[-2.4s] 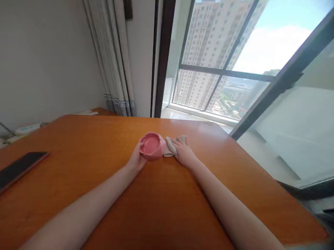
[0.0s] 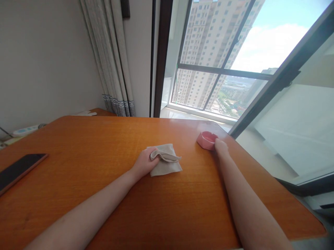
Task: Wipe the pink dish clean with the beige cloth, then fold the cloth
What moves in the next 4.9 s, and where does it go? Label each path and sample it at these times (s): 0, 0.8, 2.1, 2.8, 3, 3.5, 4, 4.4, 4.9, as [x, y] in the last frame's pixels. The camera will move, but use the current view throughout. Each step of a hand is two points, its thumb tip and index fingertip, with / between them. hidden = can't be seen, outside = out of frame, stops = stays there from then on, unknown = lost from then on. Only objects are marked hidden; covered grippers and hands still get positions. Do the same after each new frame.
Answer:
beige cloth: [165, 159] [153, 146] [154, 160] [158, 158] [157, 158] [154, 152] [159, 152] [160, 150] [160, 146]
left hand: [159, 157]/[159, 158] [128, 139]/[126, 137] [148, 150]/[147, 152] [145, 147]/[145, 143] [154, 154]/[155, 146] [157, 162]/[163, 156] [147, 153]/[154, 151] [155, 158]/[156, 151] [152, 147]/[151, 146]
right hand: [217, 139]/[216, 141] [167, 148]/[170, 156] [170, 152]/[171, 152] [176, 150]/[174, 149] [175, 150]/[174, 149] [175, 148]/[173, 147] [170, 156]/[167, 155] [170, 156]/[166, 152] [167, 150]/[168, 150]

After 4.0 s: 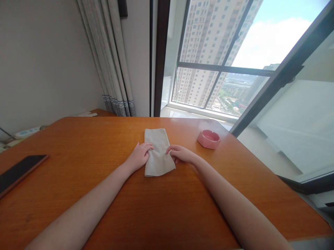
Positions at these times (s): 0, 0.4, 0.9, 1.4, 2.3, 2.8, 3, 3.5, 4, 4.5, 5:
beige cloth: [158, 152] [159, 150] [159, 146] [160, 148] [158, 152] [157, 152] [158, 153] [183, 166] [228, 172] stops
left hand: [146, 153]/[154, 150] [154, 158]/[156, 151] [151, 147]/[150, 146] [149, 151]/[150, 142] [148, 151]/[152, 141] [146, 145]/[147, 139] [148, 147]/[149, 143] [149, 147]/[150, 143] [154, 152]/[157, 150] [156, 159]/[156, 162] [156, 159]/[157, 162]
right hand: [170, 156]/[167, 154] [170, 156]/[165, 152] [167, 150]/[168, 149] [170, 146]/[171, 151] [167, 153]/[165, 143] [168, 147]/[163, 146] [167, 149]/[163, 145] [180, 172]/[183, 171] [204, 171]/[200, 158] [159, 158]/[152, 151] [160, 159]/[155, 156]

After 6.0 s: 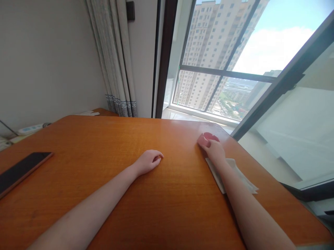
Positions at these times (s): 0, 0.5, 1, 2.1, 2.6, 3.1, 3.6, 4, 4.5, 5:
pink faceted dish: [208, 141] [164, 148] [119, 131] [113, 137] stops
beige cloth: [231, 176] [231, 176] [231, 176] [219, 175] [180, 169] [128, 177] [96, 171] stops
left hand: [159, 159]/[163, 159] [164, 162]/[164, 157] [130, 138]/[123, 136] [152, 149]/[158, 142] [182, 186]/[183, 171] [120, 190]/[126, 175] [88, 178]/[94, 168] [162, 159]/[165, 159] [164, 152]/[163, 154] [164, 151]/[165, 152]
right hand: [201, 143]/[206, 147] [160, 162]/[162, 159] [173, 152]/[169, 151] [199, 157]/[198, 157] [183, 144]/[181, 140] [182, 149]/[178, 148] [178, 148]/[177, 149] [177, 149]/[176, 150] [166, 150]/[164, 151] [167, 151]/[165, 151]

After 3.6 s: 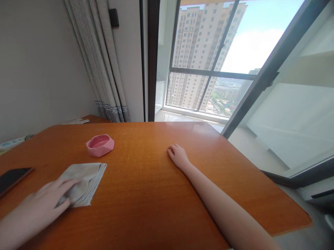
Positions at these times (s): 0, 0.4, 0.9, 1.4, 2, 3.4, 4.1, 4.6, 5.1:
pink faceted dish: [100, 145] [100, 145] [100, 145] [100, 145] [101, 145] [148, 150] [148, 150] [149, 150] [148, 148]
beige cloth: [81, 183] [76, 186] [76, 186] [76, 186] [76, 186] [76, 186] [139, 156] [163, 137] [152, 152]
left hand: [74, 192]/[81, 180] [152, 163]/[155, 163] [155, 156]/[154, 158] [154, 154]/[155, 156] [113, 147]/[107, 148] [98, 151]/[95, 147] [134, 144]/[133, 141] [148, 149]/[149, 148] [147, 153]/[150, 152]
right hand: [169, 150]/[168, 151] [168, 151]/[167, 152] [157, 154]/[156, 154] [158, 154]/[156, 155] [156, 153]/[155, 154] [159, 146]/[156, 144] [151, 146]/[144, 147] [162, 139]/[160, 132] [150, 160]/[148, 150]

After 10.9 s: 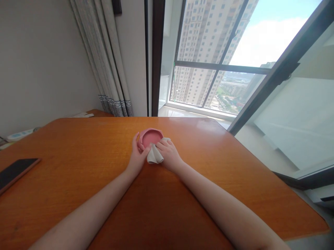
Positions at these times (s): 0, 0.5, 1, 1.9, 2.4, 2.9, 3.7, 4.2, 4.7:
beige cloth: [156, 152] [154, 154] [153, 154] [153, 155] [154, 157] [153, 155] [155, 156] [148, 156] [153, 157]
left hand: [148, 145]/[139, 134] [144, 146]/[142, 135] [146, 147]/[142, 137] [145, 147]/[144, 138] [144, 144]/[145, 138] [141, 145]/[142, 137] [145, 144]/[148, 138] [143, 142]/[143, 137] unknown
right hand: [154, 152]/[154, 153] [154, 154]/[155, 154] [153, 157]/[153, 154] [152, 159]/[153, 155] [152, 157]/[153, 157] [152, 157]/[148, 149] [151, 162]/[153, 157] [148, 159]/[149, 158] [149, 163]/[152, 158]

